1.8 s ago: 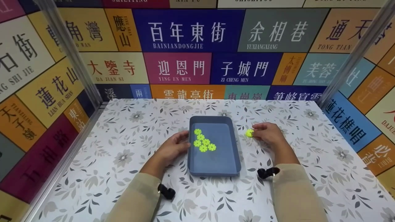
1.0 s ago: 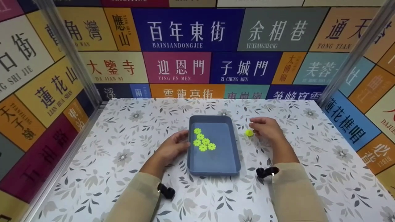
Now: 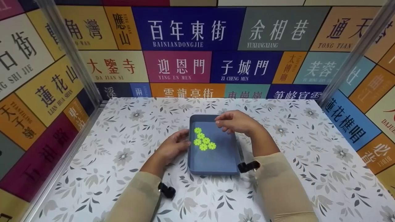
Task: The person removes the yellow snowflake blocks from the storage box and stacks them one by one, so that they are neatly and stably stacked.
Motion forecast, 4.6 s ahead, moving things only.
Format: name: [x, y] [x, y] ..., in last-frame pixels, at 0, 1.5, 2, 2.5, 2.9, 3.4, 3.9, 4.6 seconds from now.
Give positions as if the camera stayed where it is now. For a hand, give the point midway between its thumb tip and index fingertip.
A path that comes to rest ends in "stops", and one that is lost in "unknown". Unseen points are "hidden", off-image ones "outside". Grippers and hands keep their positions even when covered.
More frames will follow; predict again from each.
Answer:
yellow snowflake block: [212, 146] [212, 146] [211, 145] [212, 144] [211, 142] [208, 134] [219, 128] [241, 124]
right hand: [220, 120] [216, 142] [216, 142] [216, 142] [214, 140] [212, 131] [223, 123] [246, 118]

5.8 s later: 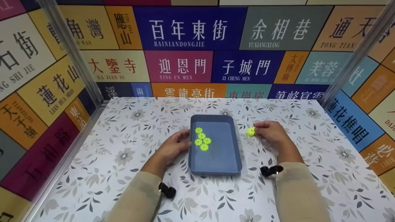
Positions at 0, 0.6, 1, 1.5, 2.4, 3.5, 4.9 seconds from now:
right hand: [258, 125] [258, 123] [251, 119] [239, 120] [211, 124] [212, 137] [211, 131]

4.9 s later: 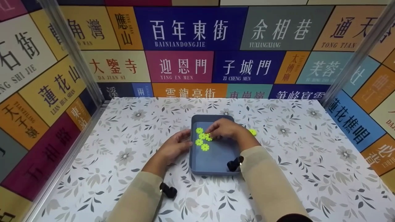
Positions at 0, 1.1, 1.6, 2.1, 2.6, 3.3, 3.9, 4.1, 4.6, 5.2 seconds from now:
yellow snowflake block: [209, 137] [226, 119] [243, 120] [251, 125] [253, 129] stops
right hand: [212, 131] [231, 114] [249, 115] [257, 120] [259, 123] [259, 125] [260, 124] [259, 121] [248, 117] [223, 115]

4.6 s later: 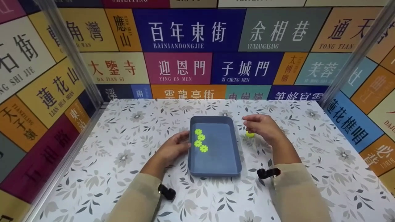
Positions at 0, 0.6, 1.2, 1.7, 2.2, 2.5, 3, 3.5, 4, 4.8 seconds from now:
yellow snowflake block: [198, 132] [198, 132] [198, 132] [198, 132] [198, 132] [198, 132] [199, 131] [200, 130] [201, 129] [211, 113]
right hand: [247, 119] [221, 116] [204, 117] [202, 122] [203, 126] [203, 126] [203, 127] [204, 127] [205, 124] [216, 109]

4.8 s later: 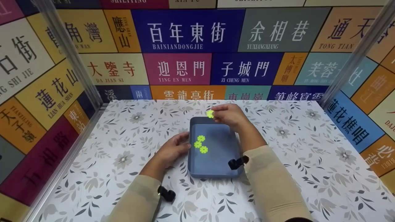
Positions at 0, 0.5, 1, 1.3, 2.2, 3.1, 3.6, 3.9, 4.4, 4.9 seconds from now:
yellow snowflake block: [210, 114] [229, 116] [245, 120] [251, 123] [252, 132] stops
right hand: [216, 110] [236, 110] [251, 115] [256, 118] [258, 127] [258, 128] [257, 124] [250, 120] [237, 117] [213, 119]

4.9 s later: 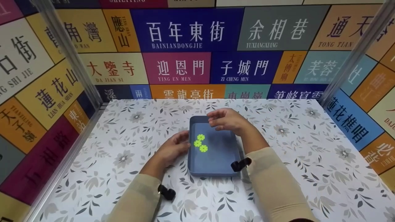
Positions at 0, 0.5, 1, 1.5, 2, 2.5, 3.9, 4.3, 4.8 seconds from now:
yellow snowflake block: [201, 138] [201, 138] [201, 138] [201, 137] [202, 137] [202, 135] [222, 116] [241, 120] [249, 123]
right hand: [212, 117] [206, 124] [206, 130] [205, 135] [206, 135] [206, 133] [227, 112] [245, 116] [254, 119]

